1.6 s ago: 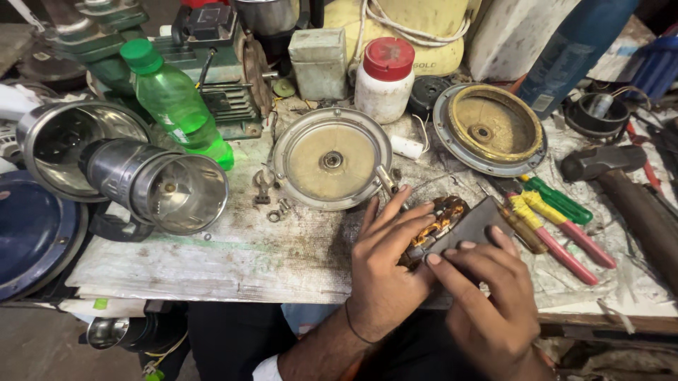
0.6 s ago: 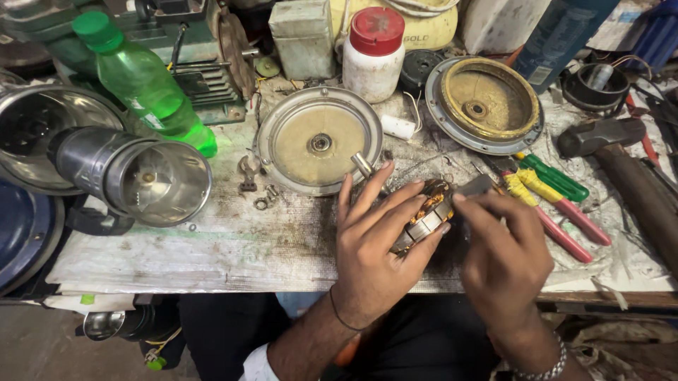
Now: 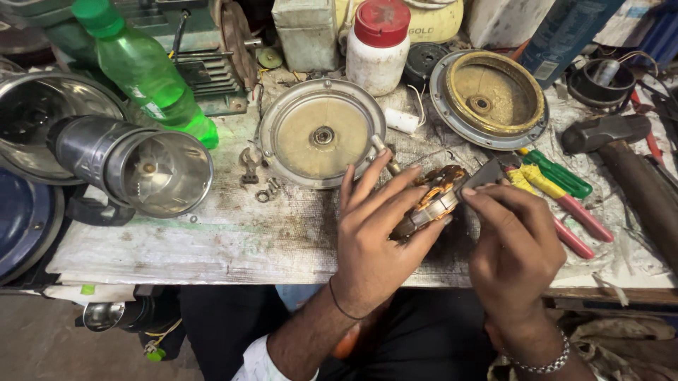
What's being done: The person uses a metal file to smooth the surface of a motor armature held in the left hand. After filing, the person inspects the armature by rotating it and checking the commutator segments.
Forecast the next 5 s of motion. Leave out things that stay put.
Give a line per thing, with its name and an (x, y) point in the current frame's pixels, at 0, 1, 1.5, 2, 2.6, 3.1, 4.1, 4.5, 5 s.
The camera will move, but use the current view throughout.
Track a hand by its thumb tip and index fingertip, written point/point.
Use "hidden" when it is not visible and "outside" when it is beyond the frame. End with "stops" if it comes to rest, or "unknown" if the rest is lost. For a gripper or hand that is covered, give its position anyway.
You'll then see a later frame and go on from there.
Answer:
flat grey abrasive file: (484, 184) (473, 203) (485, 188) (475, 201) (489, 186) (482, 192) (473, 205) (484, 190) (475, 207)
left hand: (443, 220)/(426, 192) (434, 226)/(428, 202) (442, 225)/(427, 197) (433, 222)/(427, 192) (441, 224)/(432, 187) (435, 232)/(428, 200) (432, 226)/(432, 196) (436, 227)/(430, 198) (430, 225)/(429, 195)
right hand: (485, 210)/(471, 193) (460, 233)/(440, 221) (476, 221)/(456, 206) (455, 234)/(435, 221) (479, 219)/(461, 200) (470, 226)/(451, 212) (463, 236)/(443, 221) (475, 224)/(454, 208) (449, 242)/(437, 232)

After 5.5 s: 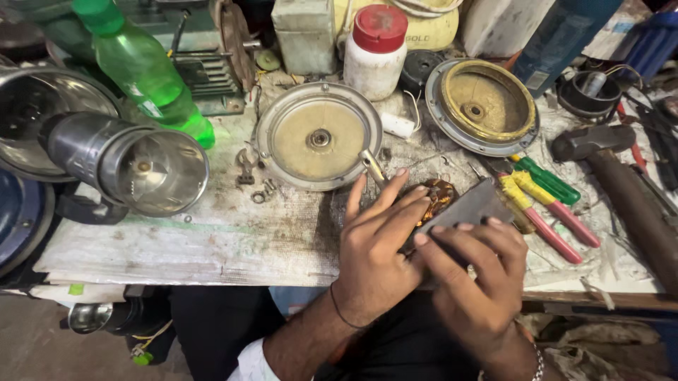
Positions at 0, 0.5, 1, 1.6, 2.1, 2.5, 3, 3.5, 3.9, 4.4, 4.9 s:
flat grey abrasive file: (467, 214) (468, 208) (468, 195) (459, 207) (473, 191) (457, 214) (456, 223) (477, 196) (484, 190) (464, 208) (458, 221)
left hand: (424, 233)/(424, 201) (428, 228)/(424, 199) (433, 235)/(425, 203) (431, 233)/(426, 203) (431, 226)/(424, 207) (426, 231)/(422, 207) (426, 233)/(425, 213) (438, 233)/(433, 210) (445, 232)/(427, 203) (422, 230)/(422, 200) (426, 234)/(426, 206)
right hand: (446, 247)/(429, 230) (439, 246)/(430, 233) (467, 231)/(449, 209) (454, 239)/(435, 227) (472, 231)/(453, 207) (442, 258)/(421, 239) (436, 254)/(417, 239) (472, 234)/(454, 213) (485, 223)/(473, 197) (460, 239)/(438, 228) (446, 259)/(428, 243)

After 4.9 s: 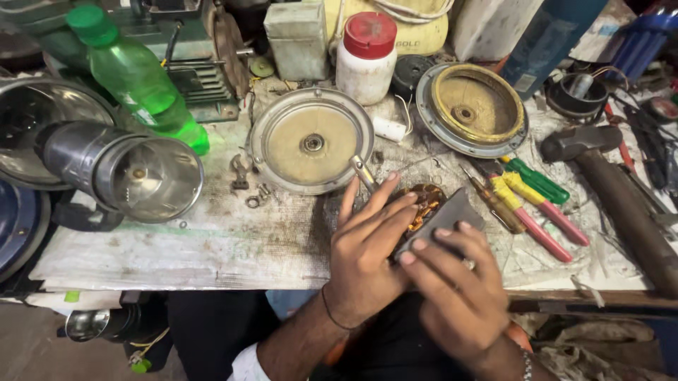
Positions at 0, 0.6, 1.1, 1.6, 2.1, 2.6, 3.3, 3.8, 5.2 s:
flat grey abrasive file: (445, 224) (449, 225) (455, 210) (459, 209) (465, 200) (468, 202) (471, 199) (470, 207) (473, 189)
left hand: (415, 238)/(413, 210) (411, 235)/(418, 208) (415, 232)/(415, 207) (417, 233)/(416, 206) (432, 232)/(423, 198) (421, 233)/(421, 201) (420, 237)/(421, 201) (416, 237)/(420, 200) (431, 237)/(426, 199)
right hand: (434, 261)/(415, 246) (432, 262)/(418, 249) (456, 239)/(438, 230) (455, 241)/(434, 231) (468, 231)/(449, 214) (471, 233)/(449, 216) (466, 234)/(448, 221) (466, 233)/(450, 228) (481, 214)/(458, 200)

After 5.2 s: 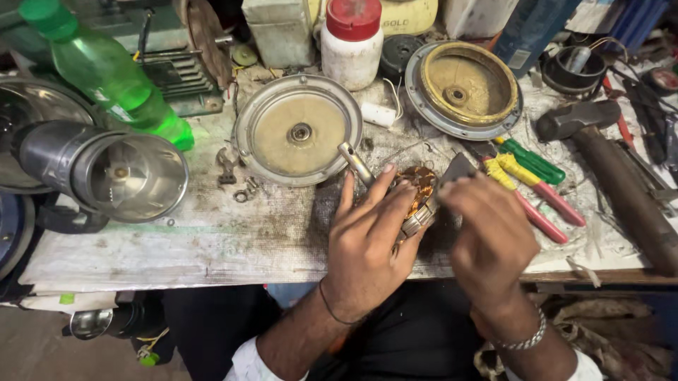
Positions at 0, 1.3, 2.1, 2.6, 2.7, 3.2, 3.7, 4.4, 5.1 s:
copper-wound motor armature with shaft: (411, 201) (411, 199) (409, 198) (409, 198) (410, 197) (410, 194) (411, 197) (394, 188) (395, 180)
flat grey abrasive file: (458, 178) (454, 193) (455, 192) (466, 178) (456, 198) (457, 192) (466, 187) (495, 185) (483, 181)
left hand: (418, 228)/(410, 189) (402, 225)/(413, 190) (404, 221)/(409, 187) (414, 216)/(406, 184) (404, 227)/(406, 186) (419, 216)/(408, 185) (403, 227)/(409, 190) (409, 201)/(379, 175) (398, 199)/(383, 163)
right hand: (467, 203)/(442, 190) (452, 221)/(435, 220) (443, 222)/(432, 224) (457, 205)/(439, 196) (432, 224)/(419, 220) (433, 235)/(424, 233) (439, 226)/(435, 218) (522, 160)/(540, 127) (490, 179)/(500, 141)

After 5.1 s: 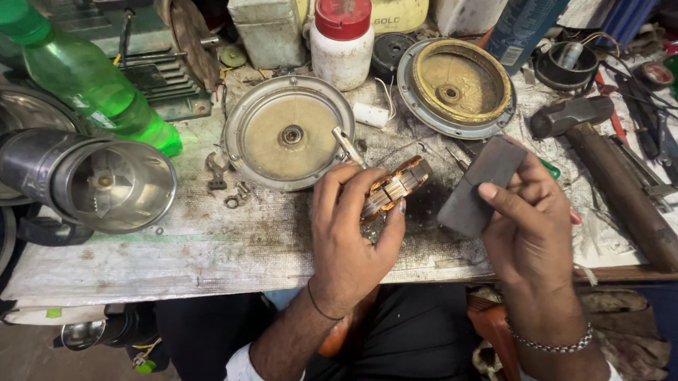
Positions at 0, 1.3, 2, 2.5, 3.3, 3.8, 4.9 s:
copper-wound motor armature with shaft: (390, 188) (410, 196) stops
flat grey abrasive file: (481, 187) (457, 190) (459, 182) stops
left hand: (394, 208)/(377, 172) (398, 223)/(407, 183) (409, 226)/(406, 188) (404, 226)/(406, 189) (409, 224)/(405, 188) stops
right hand: (488, 185)/(497, 145) (439, 219)/(427, 215) (439, 220)/(433, 214) (444, 225)/(431, 221) (450, 215)/(437, 213) (459, 217)/(439, 209) (454, 209)/(444, 202)

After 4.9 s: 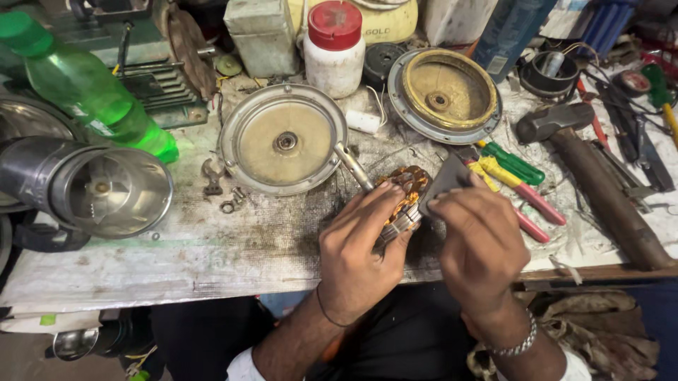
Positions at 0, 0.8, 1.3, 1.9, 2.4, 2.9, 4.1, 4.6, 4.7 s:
flat grey abrasive file: (447, 183) (447, 183) (439, 184) (436, 189) (436, 192) (440, 193) (445, 193) (442, 192) (427, 213)
left hand: (403, 227)/(397, 192) (419, 224)/(396, 189) (411, 230)/(398, 199) (408, 227)/(395, 197) (399, 230)/(395, 199) (394, 229)/(394, 198) (400, 227)/(401, 201) (399, 230)/(396, 200) (394, 231)/(396, 200)
right hand: (444, 213)/(434, 207) (451, 209)/(443, 201) (439, 214)/(428, 207) (450, 216)/(431, 204) (442, 220)/(425, 211) (443, 227)/(424, 210) (435, 225)/(423, 211) (429, 230)/(415, 221) (416, 241)/(402, 236)

